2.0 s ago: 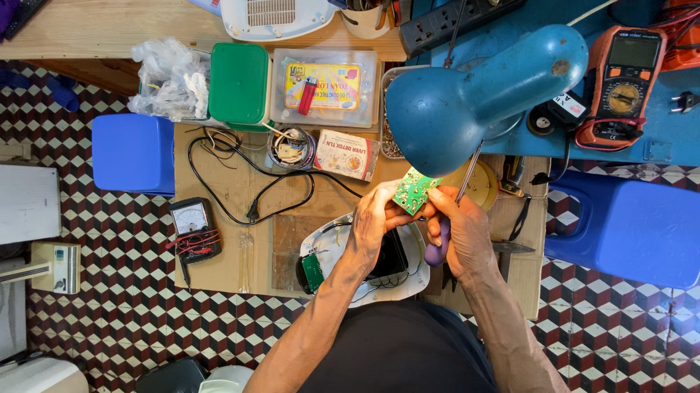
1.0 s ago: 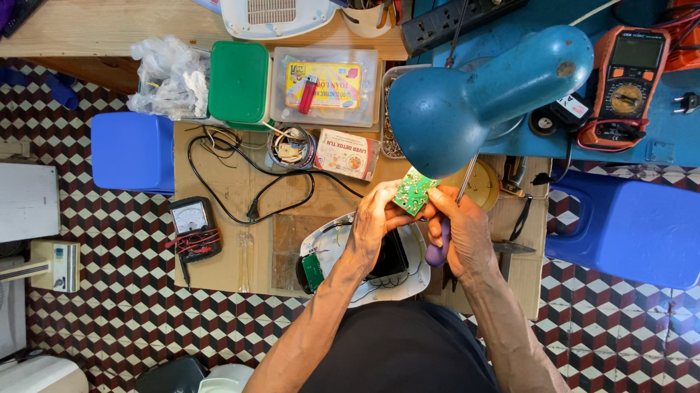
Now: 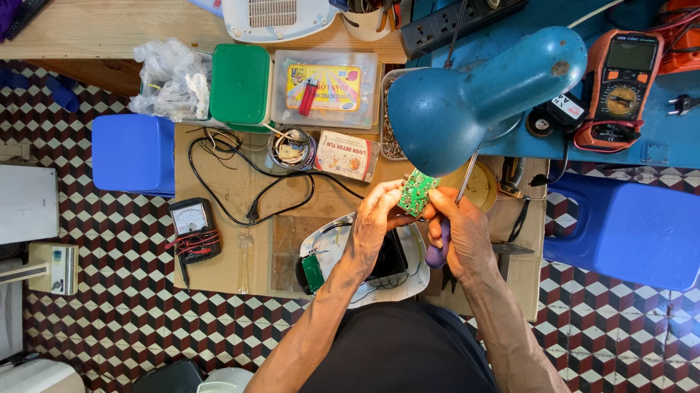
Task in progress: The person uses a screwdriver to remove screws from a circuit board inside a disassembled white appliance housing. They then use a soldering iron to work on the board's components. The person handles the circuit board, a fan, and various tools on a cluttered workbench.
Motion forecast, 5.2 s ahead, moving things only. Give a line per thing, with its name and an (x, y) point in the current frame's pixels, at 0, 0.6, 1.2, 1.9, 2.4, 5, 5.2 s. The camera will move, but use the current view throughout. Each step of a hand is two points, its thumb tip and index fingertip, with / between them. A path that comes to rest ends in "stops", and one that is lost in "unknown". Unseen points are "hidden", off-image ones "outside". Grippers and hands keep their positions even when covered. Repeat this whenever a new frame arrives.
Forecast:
small green circuit board: (417, 193) (406, 206) (314, 250) (289, 258) (231, 258) hidden hidden
purple-handled screwdriver: (448, 222) (437, 243) (468, 256) (452, 251) stops
white appliance housing with fan: (366, 261) (366, 261) (366, 261) (363, 262) (285, 275) hidden hidden
left hand: (393, 192)/(410, 183) (391, 211)/(398, 207) (299, 268)/(303, 262) (263, 277)/(272, 274) (196, 272)/(206, 272) unknown
right hand: (439, 195)/(430, 194) (421, 223)/(418, 217) (461, 250)/(462, 245) (434, 263)/(430, 256) (368, 289)/(366, 278) outside outside

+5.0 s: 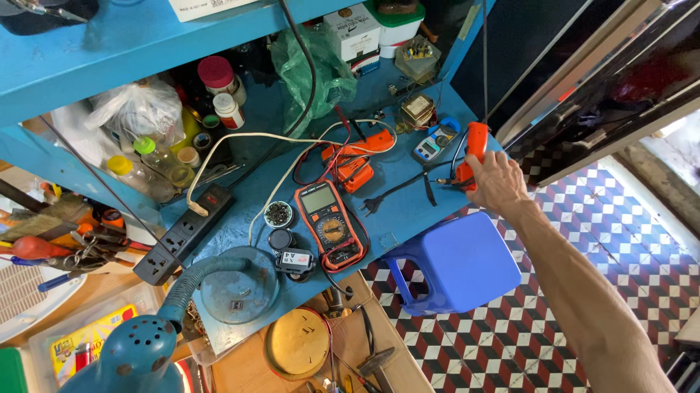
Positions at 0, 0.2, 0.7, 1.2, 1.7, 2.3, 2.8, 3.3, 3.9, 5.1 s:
orange soldering gun: (472, 156) (485, 188) (458, 362) outside outside outside outside outside outside outside
right hand: (469, 195)/(471, 157) (464, 222)/(483, 185) (450, 363)/(464, 322) outside outside (378, 389)/(383, 378) outside outside outside outside

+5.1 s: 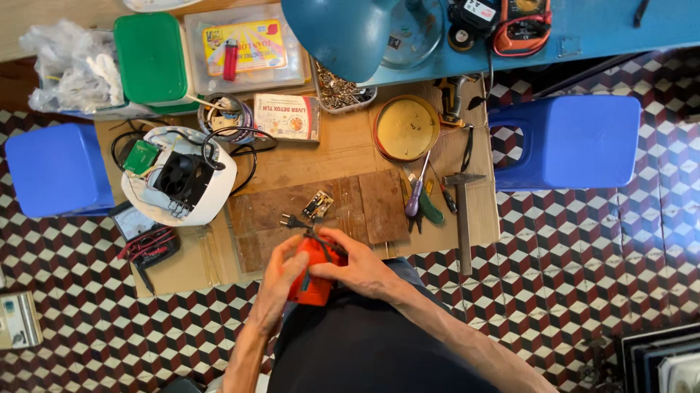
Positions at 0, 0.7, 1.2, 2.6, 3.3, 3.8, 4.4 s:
orange soldering gun: (315, 272) (307, 271) (289, 249) (277, 202) (282, 187) (293, 198) (230, 196)
bunch of orange-handled pliers: hidden hidden hidden outside outside outside (237, 145)
left hand: (306, 260)/(302, 241) (310, 270)/(308, 243) (291, 268)/(259, 198) (269, 206)/(261, 181) (272, 180)/(275, 167) (281, 195)/(281, 180) (246, 164)/(242, 128)
right hand: (314, 272)/(316, 233) (319, 264)/(320, 262) (395, 230)/(395, 232) outside outside outside (237, 134)/(240, 129)

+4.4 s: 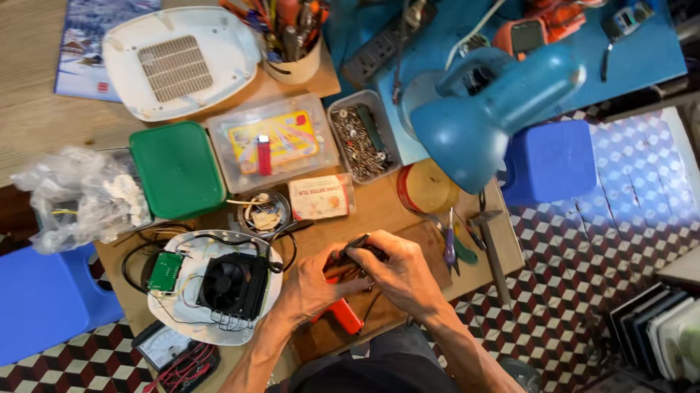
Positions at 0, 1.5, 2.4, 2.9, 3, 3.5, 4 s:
bunch of orange-handled pliers: (350, 260) (479, 236) (479, 236) (479, 236) (479, 236) (479, 234) (486, 236)
hammer: (491, 253) (512, 246) (516, 225) (518, 216) (519, 219) (527, 226) (527, 226)
left hand: (367, 279)/(348, 239) (474, 331)/(453, 312) (476, 337)/(453, 321) (483, 340)/(461, 322) (484, 340)/(462, 322) (471, 344)/(449, 325) (461, 346)/(441, 328)
right hand: (358, 253)/(354, 244) (511, 281)/(517, 270) (512, 257)/(518, 241) (505, 250)/(514, 237) (504, 252)/(512, 238) (472, 261)/(482, 241) (502, 250)/(503, 242)

